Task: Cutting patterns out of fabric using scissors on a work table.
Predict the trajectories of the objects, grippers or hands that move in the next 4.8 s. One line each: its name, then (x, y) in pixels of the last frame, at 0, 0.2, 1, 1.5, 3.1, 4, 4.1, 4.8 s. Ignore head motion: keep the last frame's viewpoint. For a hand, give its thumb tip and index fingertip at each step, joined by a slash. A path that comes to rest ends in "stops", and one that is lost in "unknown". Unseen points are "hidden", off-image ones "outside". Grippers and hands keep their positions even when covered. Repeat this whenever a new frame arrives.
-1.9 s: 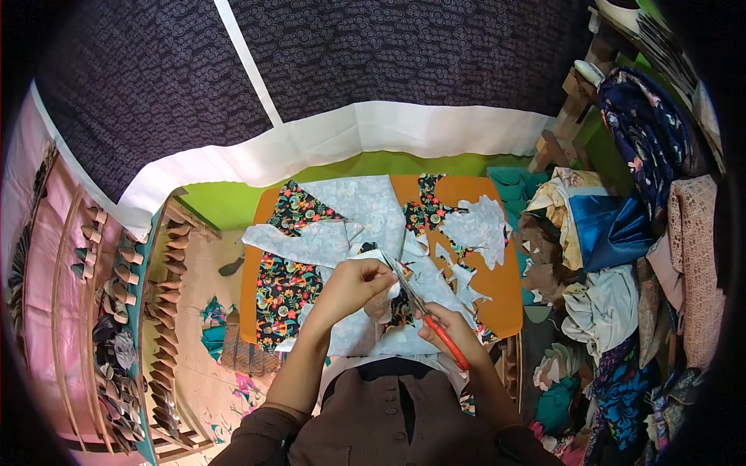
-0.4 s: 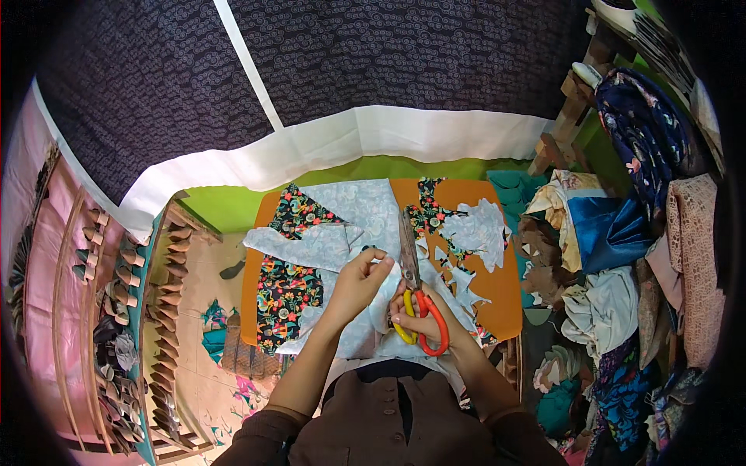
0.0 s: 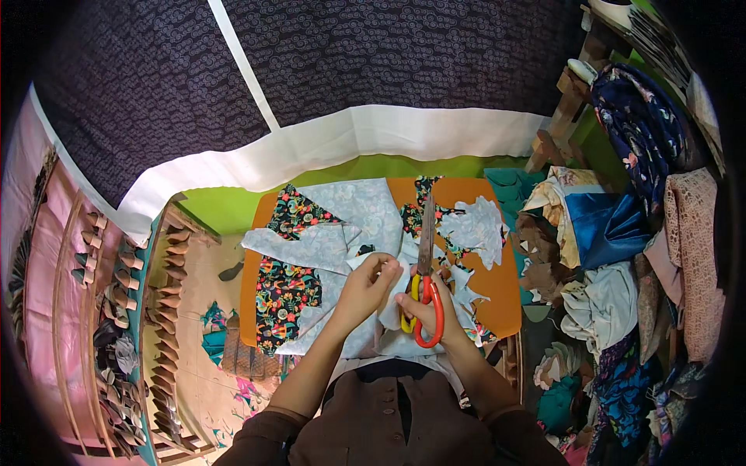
red and yellow handled scissors: (423, 273) (438, 263) (438, 289) (445, 287) stops
curved pale blue fabric pattern piece: (395, 283) (402, 271) (391, 260) (392, 287) (473, 238) (479, 230) stops
irregular pale blue floral fabric scrap: (364, 255) (364, 255) (364, 255) (364, 255) (364, 255) (396, 268) (399, 270) (396, 259)
left hand: (398, 268)/(395, 268) (401, 285)/(399, 281) (382, 274)/(390, 260) (387, 278)/(393, 276) (457, 238)/(455, 236) (407, 306)/(393, 292) (406, 305)/(400, 303) (367, 252)/(369, 259)
right hand: (398, 299)/(407, 277) (410, 282)/(424, 263) (428, 302)/(438, 283) (443, 297)/(452, 283) (483, 236)/(477, 230) (417, 297)/(414, 287) (418, 290)/(417, 270) (449, 246)/(431, 241)

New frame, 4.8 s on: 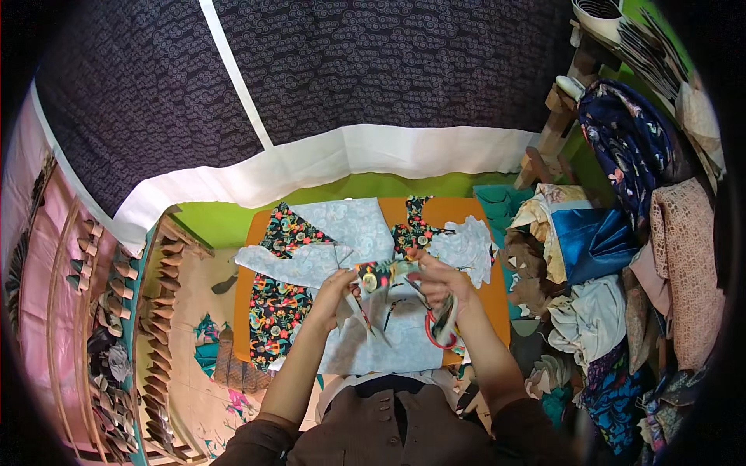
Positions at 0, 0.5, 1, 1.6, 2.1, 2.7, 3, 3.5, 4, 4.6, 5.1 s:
large floral fabric with pale blue backing: (336, 270) (336, 270) (336, 270) (336, 270) (339, 282) (345, 291) (336, 296) (336, 288) (337, 286) (334, 283) (330, 281)
irregular pale blue floral fabric scrap: (382, 278) (390, 289) (415, 260) (417, 237) stops
left hand: (356, 270)/(359, 276) (365, 287)/(375, 292) (381, 282)/(387, 280) (329, 314)/(322, 304) (326, 293)/(314, 281) (351, 328)/(330, 296) (352, 352)/(350, 325) (309, 331)/(310, 315) (307, 326)/(311, 316) (317, 299)/(320, 279) (314, 280)/(327, 289)
right hand: (435, 265)/(418, 260) (434, 274)/(421, 267) (431, 251)/(430, 241) (418, 294)/(415, 285) (398, 321)/(397, 313) (365, 320)/(381, 281) (362, 301)/(351, 277) (353, 301)/(339, 291) (346, 289)/(346, 287) (357, 263)/(356, 259) (365, 270)/(380, 251)

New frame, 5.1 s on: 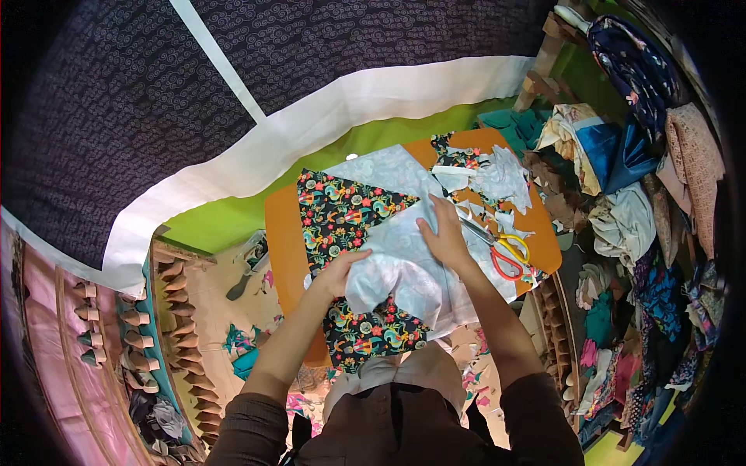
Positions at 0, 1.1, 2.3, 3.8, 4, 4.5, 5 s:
large floral fabric with pale blue backing: (387, 247) (390, 244) (404, 244) (402, 257) (400, 256) (404, 254) (414, 248)
left hand: (368, 251)/(383, 256) (333, 238)/(351, 235) (350, 275)/(364, 272) (338, 323)/(336, 306) (364, 335)/(365, 316) (452, 315)/(456, 295) (442, 312)/(448, 289)
right hand: (422, 224)/(431, 199) (422, 287)/(415, 264) (450, 269)/(439, 250) (460, 305)/(449, 296) (493, 267)/(488, 249) (500, 258)/(497, 237) (495, 256)/(507, 230)

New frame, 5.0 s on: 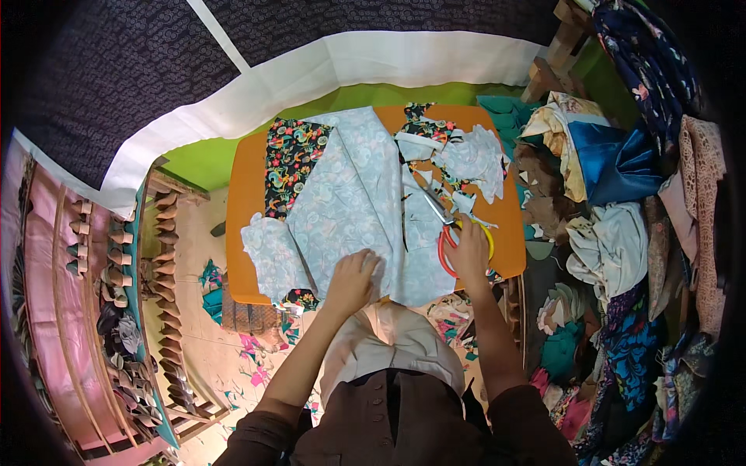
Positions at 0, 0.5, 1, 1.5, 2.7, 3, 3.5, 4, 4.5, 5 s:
red and yellow handled scissors: (450, 223) (417, 250) (342, 265) (340, 260) (393, 279) (414, 269) (431, 272) (432, 275) (421, 311) (404, 305)
large floral fabric with pale blue backing: (350, 207) (348, 208) (332, 216) (329, 217) (338, 212) (338, 213) (338, 212) (338, 213) (341, 217) (339, 223)
left hand: (367, 281)/(377, 258) (301, 295)/(300, 266) (276, 294)/(278, 277) (294, 281)/(286, 257) (363, 311)/(366, 293) (372, 309)/(378, 292) (358, 307)/(360, 295) (349, 303)/(345, 289) (367, 304)/(365, 293) (370, 308)/(368, 296)
right hand: (445, 239)/(464, 214) (402, 272)/(421, 251) (335, 279)/(354, 268) (335, 269)/(361, 258) (414, 284)/(402, 295) (429, 276)/(427, 292) (445, 276)/(442, 295) (442, 281)/(439, 296) (436, 320)/(432, 322) (417, 308)/(412, 316)

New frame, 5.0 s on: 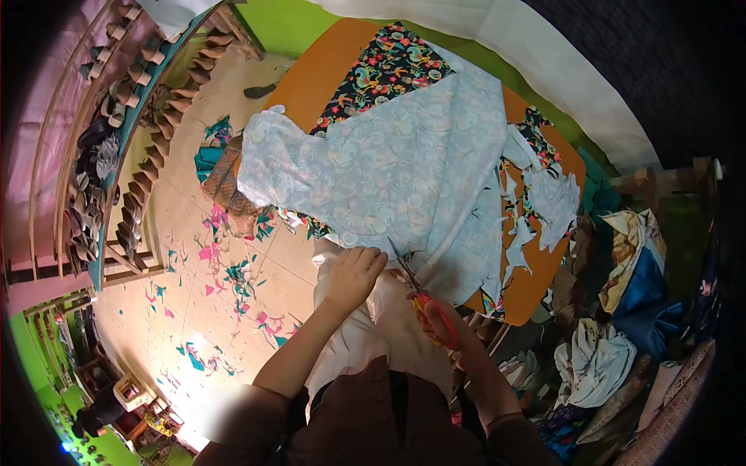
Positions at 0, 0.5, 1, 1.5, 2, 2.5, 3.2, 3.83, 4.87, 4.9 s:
red and yellow handled scissors: (417, 291) (415, 288) (412, 284) (413, 281) (413, 278) (413, 270) (417, 268) (406, 255) (412, 262) (412, 262)
left hand: (377, 268)/(383, 255) (387, 266)/(393, 256) (384, 274)/(392, 259) (384, 277)/(392, 261) (382, 283)/(391, 268) (382, 286)/(390, 273) (383, 254)/(372, 239) (369, 256)/(373, 243) stops
right hand: (424, 300)/(409, 300) (426, 302)/(407, 293) (426, 294)/(402, 290) (431, 289)/(406, 290) (426, 283)/(408, 288) (429, 271)/(410, 280) (434, 268)/(419, 284) (421, 247)/(412, 274) (434, 247)/(405, 279) (435, 249)/(405, 280)

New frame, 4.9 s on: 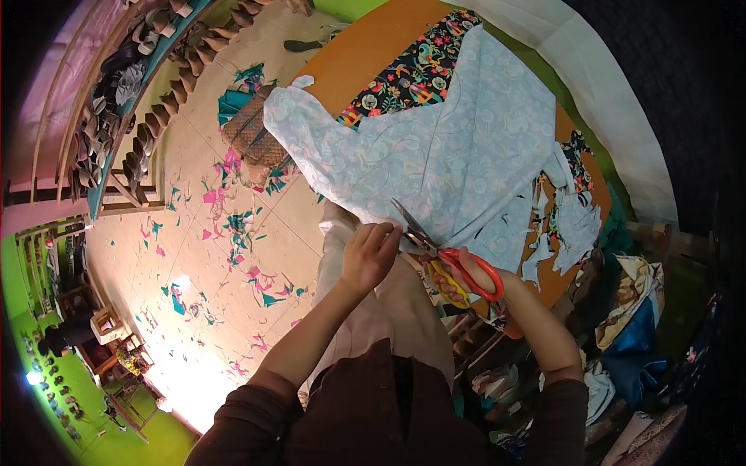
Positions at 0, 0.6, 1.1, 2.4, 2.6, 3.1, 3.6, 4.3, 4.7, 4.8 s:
red and yellow handled scissors: (435, 252) (435, 254) (429, 245) (410, 237) (411, 236) (427, 201) (417, 182) (365, 219) (372, 205) (370, 204)
large floral fabric with pale blue backing: (434, 146) (432, 144) (433, 147) (436, 150) (433, 148) (467, 127) (469, 121) (461, 135) stops
left hand: (393, 238)/(399, 227) (391, 240)/(398, 228) (384, 246)/(395, 233) (386, 246)/(392, 240) (385, 245)/(387, 237) (387, 192)/(379, 152) (384, 150)/(402, 130) (350, 176)/(370, 162) (332, 164)/(359, 158) (329, 164)/(355, 161)
right hand: (463, 244)/(422, 268) (465, 248)/(429, 270) (456, 230)/(426, 266) (436, 225)/(413, 262) (441, 222)/(410, 256) (478, 201)/(406, 217) (444, 209)/(398, 187) (359, 242)/(352, 221) (364, 221)/(355, 214) (361, 221)/(357, 213)

